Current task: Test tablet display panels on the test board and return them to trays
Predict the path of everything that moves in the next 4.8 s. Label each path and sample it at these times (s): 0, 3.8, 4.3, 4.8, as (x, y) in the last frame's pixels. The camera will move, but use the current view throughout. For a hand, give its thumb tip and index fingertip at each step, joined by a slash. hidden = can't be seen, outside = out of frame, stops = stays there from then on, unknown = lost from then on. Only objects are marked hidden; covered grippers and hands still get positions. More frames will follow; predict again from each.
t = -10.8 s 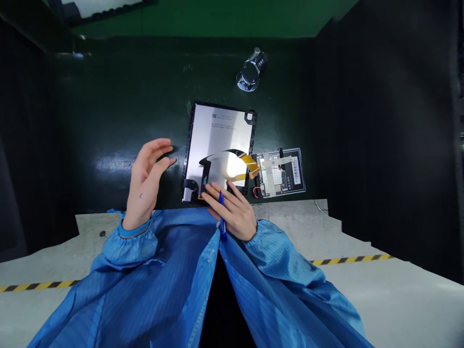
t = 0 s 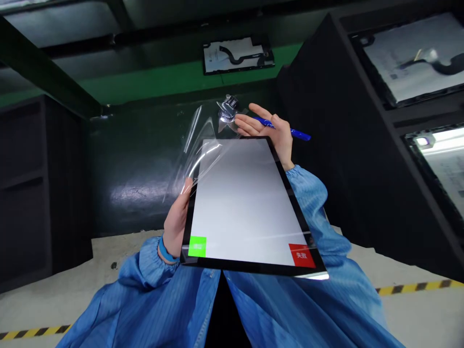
blue pen: (283, 129) (297, 184) (282, 184) (276, 200)
right hand: (268, 99)/(242, 104) (282, 167)/(276, 163) (272, 171)/(265, 169) (254, 179)/(249, 173)

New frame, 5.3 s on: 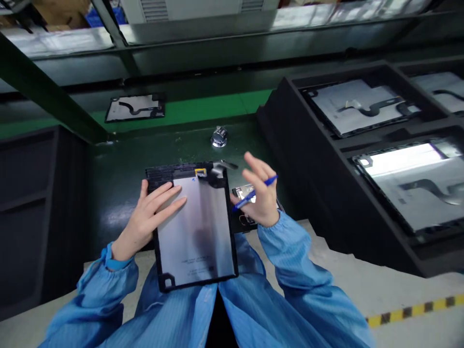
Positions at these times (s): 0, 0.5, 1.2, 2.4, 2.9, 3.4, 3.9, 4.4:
tablet display panel with black flex cable: (194, 227) (183, 216) (184, 214) (184, 214) (184, 214) (184, 214) (185, 230) (173, 132)
blue pen: (254, 193) (262, 190) (227, 209) (229, 217) (226, 221) (235, 152) (234, 143) (230, 143)
orange ribbon cable of the test board: hidden (233, 192) (216, 204) (216, 209) (215, 213) (221, 210) stops
left hand: (162, 207)/(183, 196) (155, 197)/(174, 183) (201, 210)/(205, 219) (200, 213)/(204, 215) (204, 215)/(202, 225) unknown
right hand: (231, 190)/(236, 172) (232, 185)/(241, 179) (205, 204)/(213, 201) (206, 214)/(213, 210) (208, 216)/(213, 214) (224, 156)/(223, 135) (222, 142)/(221, 120) (222, 142)/(220, 126)

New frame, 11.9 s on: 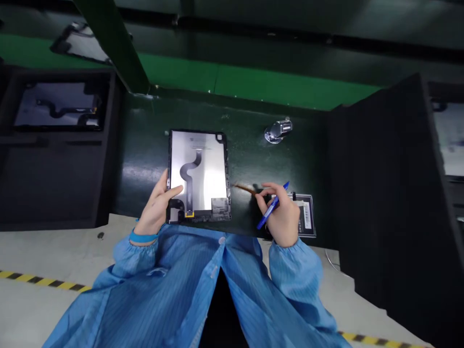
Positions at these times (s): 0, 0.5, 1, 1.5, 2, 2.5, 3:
tablet display panel with black flex cable: (199, 175) (208, 180) (208, 180) (208, 180) (209, 180) (213, 179) (214, 178)
blue pen: (273, 206) (278, 232) (234, 229) (262, 226) (286, 229) (284, 239) (280, 236)
orange ribbon cable of the test board: (248, 189) (243, 204) (243, 204) (243, 204) (249, 204) (251, 214) (249, 212)
left hand: (185, 184)/(179, 163) (183, 189)/(179, 166) (184, 188)/(192, 172) (197, 174)/(204, 163) (221, 166)/(214, 198) (234, 194)/(227, 212) (237, 193)/(223, 214)
right hand: (260, 195)/(261, 186) (260, 202)/(256, 197) (206, 207)/(216, 221) (235, 201)/(239, 204) (256, 206)/(276, 213) (251, 209)/(273, 221) (250, 209)/(269, 220)

